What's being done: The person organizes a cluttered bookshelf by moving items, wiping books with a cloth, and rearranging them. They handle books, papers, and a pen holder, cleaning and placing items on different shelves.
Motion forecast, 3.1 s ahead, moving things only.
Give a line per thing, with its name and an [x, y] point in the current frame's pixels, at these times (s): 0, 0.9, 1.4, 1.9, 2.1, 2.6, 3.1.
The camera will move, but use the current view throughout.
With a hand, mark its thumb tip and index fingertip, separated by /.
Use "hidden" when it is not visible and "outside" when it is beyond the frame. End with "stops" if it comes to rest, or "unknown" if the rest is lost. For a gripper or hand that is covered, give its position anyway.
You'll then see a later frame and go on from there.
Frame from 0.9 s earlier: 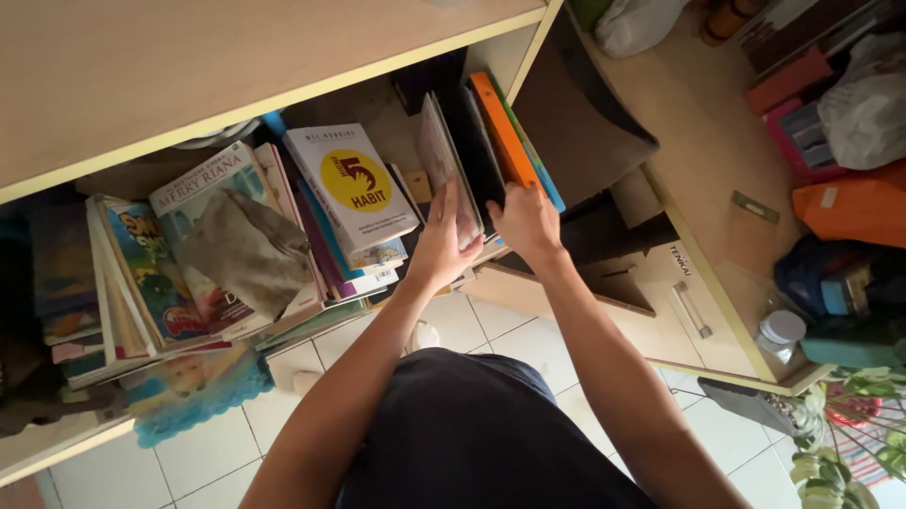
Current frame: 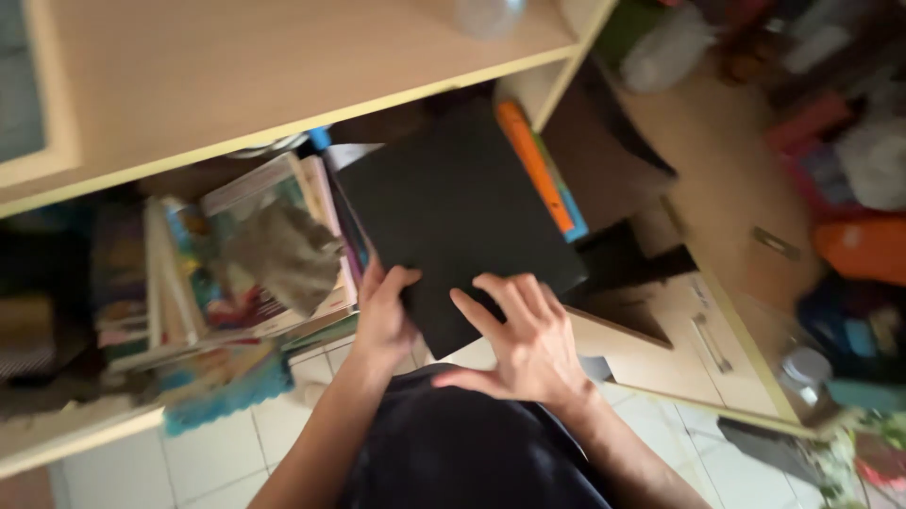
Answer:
black folder: [456, 219] [94, 481] [93, 362] [86, 373] [78, 347] outside outside
grey-beige cloth: [283, 253] [283, 253] [28, 425] [28, 255] outside [158, 286] [52, 372]
left hand: [414, 273]/[412, 237] outside [117, 434]/[108, 412] [87, 426]/[89, 407] [17, 420]/[45, 377] outside outside
right hand: [438, 371]/[459, 292] [313, 292]/[292, 237] [98, 400]/[74, 383] [70, 289]/[10, 254] [33, 429]/outside [169, 299]/[174, 272] outside/[14, 362]

